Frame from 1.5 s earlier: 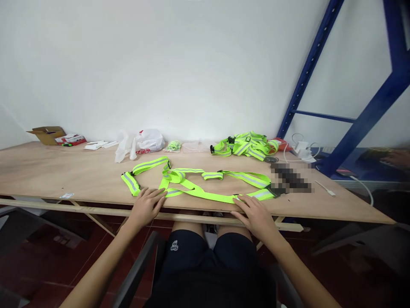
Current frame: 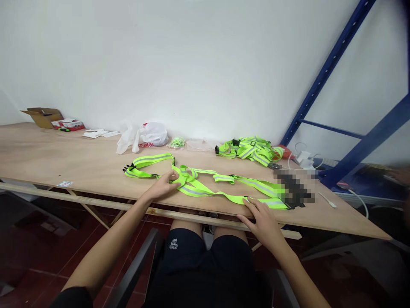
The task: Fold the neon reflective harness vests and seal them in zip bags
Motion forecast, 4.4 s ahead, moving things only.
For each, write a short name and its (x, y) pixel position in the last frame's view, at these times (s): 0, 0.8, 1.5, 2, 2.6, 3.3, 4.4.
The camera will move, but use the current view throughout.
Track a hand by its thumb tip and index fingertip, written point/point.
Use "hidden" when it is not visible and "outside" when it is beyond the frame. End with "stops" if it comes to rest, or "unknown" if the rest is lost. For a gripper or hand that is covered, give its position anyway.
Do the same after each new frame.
neon reflective harness vest: (205, 181) (204, 181) (203, 179) (204, 180) (197, 178) (195, 177) (200, 179)
right hand: (239, 214)/(242, 200) (239, 214)/(242, 200) (238, 214)/(242, 200) (238, 213)/(241, 200) (240, 214)/(241, 200) (246, 200)/(243, 195) (224, 168)/(227, 172)

